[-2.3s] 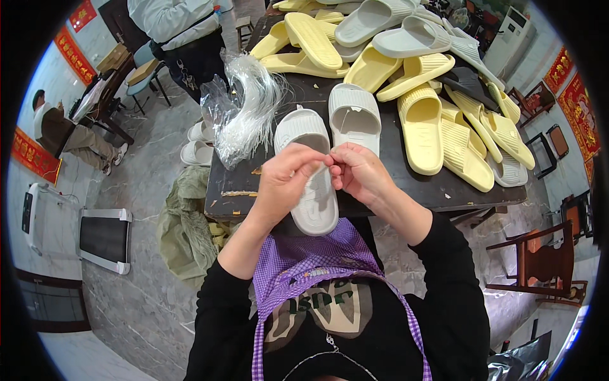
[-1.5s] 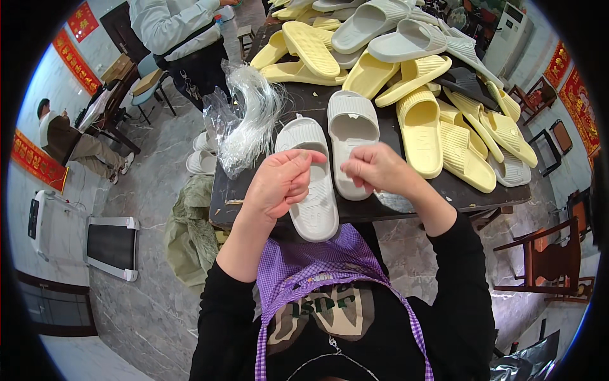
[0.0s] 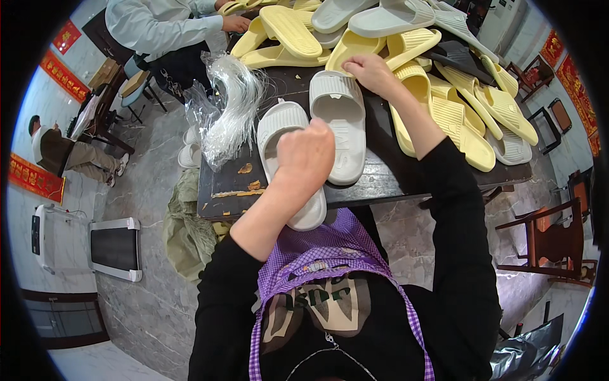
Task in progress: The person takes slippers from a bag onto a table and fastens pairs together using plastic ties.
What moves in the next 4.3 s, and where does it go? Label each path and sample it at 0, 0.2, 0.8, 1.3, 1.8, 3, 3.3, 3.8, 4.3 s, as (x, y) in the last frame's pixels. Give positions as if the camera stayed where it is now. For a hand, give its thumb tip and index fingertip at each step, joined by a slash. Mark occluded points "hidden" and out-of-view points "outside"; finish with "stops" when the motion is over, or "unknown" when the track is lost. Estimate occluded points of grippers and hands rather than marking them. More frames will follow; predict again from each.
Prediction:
light grey slipper: (289, 164) (289, 164) (289, 164) (289, 164) (289, 164) (289, 164) (289, 164) (279, 171) (278, 170)
light grey slipper: (340, 127) (342, 141) (335, 142) (335, 138) (334, 136) (327, 168) stops
clear plastic tie: (330, 90) (327, 94) hidden hidden hidden (293, 86) (299, 141) (289, 104) (287, 103)
left hand: (317, 139)/(312, 142) (328, 119)/(324, 120) (330, 123)/(327, 121) (333, 124)/(330, 119) (341, 120)/(338, 121) (267, 154)/(271, 156) (254, 138)/(260, 136) (286, 143)/(289, 142) (287, 142)/(289, 141)
right hand: (347, 65)/(347, 67) (331, 78)/(332, 80) (314, 87)/(317, 88) (306, 90)/(317, 85) (311, 88)/(314, 84) (305, 89)/(306, 91) (291, 94)/(293, 96) (291, 104)/(291, 106) (292, 109)/(292, 110)

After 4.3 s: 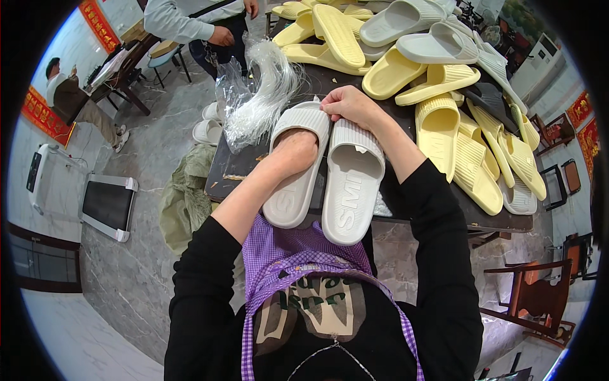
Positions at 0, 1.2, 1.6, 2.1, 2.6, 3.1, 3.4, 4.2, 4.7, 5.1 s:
clear plastic tie: (320, 103) (338, 98) (340, 97) (342, 98) (342, 99) (343, 101) (344, 103) (344, 104) (342, 105) (343, 109)
left hand: (311, 141)/(312, 140) (337, 107)/(338, 105) (338, 103)/(338, 102) (338, 100)/(340, 101) (339, 100)/(340, 101) (341, 104)/(341, 105) (341, 105)/(340, 105) (340, 105)/(342, 104) (339, 108)/(340, 106) (341, 114)/(342, 112)
right hand: (324, 110)/(322, 111) (344, 102)/(341, 102) (346, 102)/(347, 106) (346, 103)/(349, 109) (347, 104)/(351, 110) (350, 103)/(352, 107) (351, 104)/(351, 103) (350, 103)/(353, 105) (348, 108)/(350, 108) (349, 110)/(350, 108)

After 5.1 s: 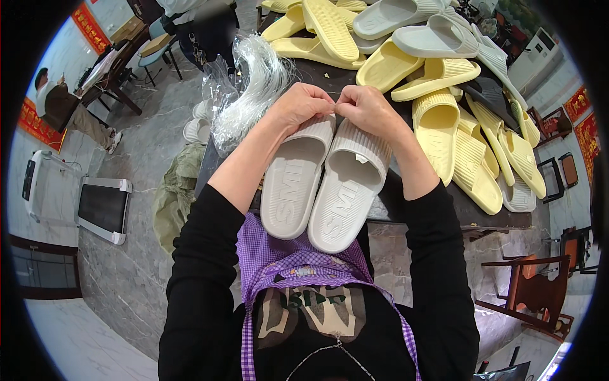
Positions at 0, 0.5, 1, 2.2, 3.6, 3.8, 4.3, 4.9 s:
light grey slipper: (295, 174) (290, 166) (297, 155) hidden hidden hidden hidden hidden
light grey slipper: (349, 184) (344, 177) (352, 171) hidden hidden hidden hidden hidden
green woven sack: (177, 198) (177, 198) (177, 198) (199, 199) (213, 203) stops
yellow slipper: hidden hidden hidden (218, 196) (215, 205) (214, 210) (211, 218) (212, 215)
left hand: (333, 109)/(334, 107) (288, 95)/(288, 82) (274, 217)/(268, 203) (213, 213)/(216, 215) (207, 209)/(207, 208) (201, 218)/(200, 217) (197, 223)/(196, 223) (206, 220)/(203, 218)
right hand: (341, 105)/(342, 103) (386, 144)/(388, 135) (340, 235)/(333, 237) (340, 199)/(337, 196) (371, 189)/(366, 184) (368, 190)/(364, 185) (366, 193)/(364, 186) (373, 191)/(366, 185)

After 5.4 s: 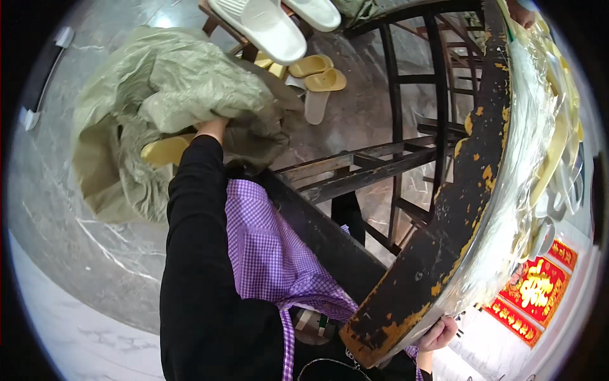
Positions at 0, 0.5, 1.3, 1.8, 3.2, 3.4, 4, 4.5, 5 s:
green woven sack: (176, 119) (182, 121) (164, 229) stops
light grey slipper: hidden hidden (121, 258) outside (464, 318) stops
light grey slipper: hidden hidden (192, 177) (469, 304) (477, 303) stops
clear plastic tie: hidden hidden hidden hidden hidden hidden (523, 162) (545, 180) (536, 275)
left hand: (234, 103)/(234, 84) (241, 116)/(238, 98) (101, 307)/(82, 279) outside (472, 311)/(492, 300) (471, 310)/(494, 301) (493, 290)/(515, 278) (488, 195)/(490, 174) (510, 249)/(528, 233)
right hand: (441, 325)/(442, 320) (451, 330)/(455, 317) (440, 317)/(447, 310) (476, 322)/(478, 308) (532, 170)/(525, 163) (522, 138)/(516, 136) (531, 159)/(529, 166) (549, 179)/(549, 193) (540, 274)/(535, 280)

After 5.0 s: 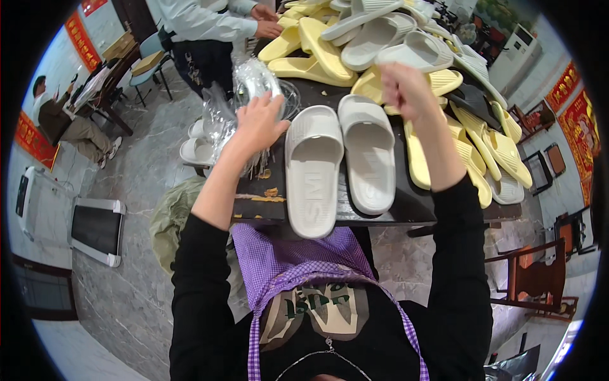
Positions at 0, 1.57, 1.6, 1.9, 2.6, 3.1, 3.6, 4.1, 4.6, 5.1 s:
light grey slipper: (367, 153) (367, 153) (367, 153) (367, 153) (367, 153) (367, 153) (364, 153) (364, 166) stops
clear plastic tie: (376, 71) (382, 161) (381, 161) (365, 146) (365, 150) (365, 151) (367, 122) (358, 122) (349, 123) (341, 124)
left hand: (281, 116)/(278, 99) (356, 173)/(360, 177) (358, 178)/(362, 182) (358, 139)/(359, 137) (364, 147)/(363, 151) (341, 119)/(346, 117) (349, 94)/(350, 97) (347, 117)/(351, 119) (344, 119)/(352, 124) (333, 113)/(335, 113)
right hand: (381, 64)/(389, 72) (415, 138)/(411, 140) (413, 138)/(409, 140) (381, 148)/(378, 143) (367, 160)/(367, 146) (387, 161)/(391, 160) (368, 138)/(375, 142) (362, 147)/(367, 148) stops

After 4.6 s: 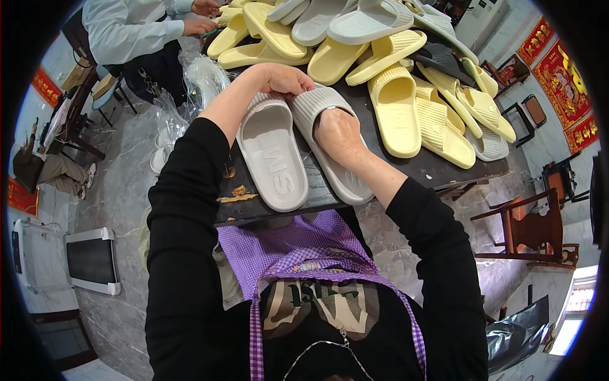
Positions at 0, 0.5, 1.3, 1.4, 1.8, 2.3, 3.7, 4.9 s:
light grey slipper: (332, 145) (332, 142) (336, 146) (337, 148) (334, 142) (335, 146) (327, 165) (317, 171)
clear plastic tie: (308, 101) (300, 103) (336, 142) (339, 157) (290, 83) (299, 138) (290, 87) (289, 86)
left hand: (303, 98)/(311, 102) (290, 94)/(293, 93) (296, 82)/(302, 73) (325, 113)/(336, 107) (341, 154)/(349, 151) (279, 130)/(284, 137) (277, 114)/(282, 111) (270, 95)/(272, 98)
right hand: (322, 121)/(327, 126) (326, 123)/(331, 124) (297, 92)/(302, 90) (297, 94)/(300, 91) (296, 93)/(297, 93) (301, 89)/(301, 89) (289, 87)/(291, 87) (293, 87)/(294, 88)

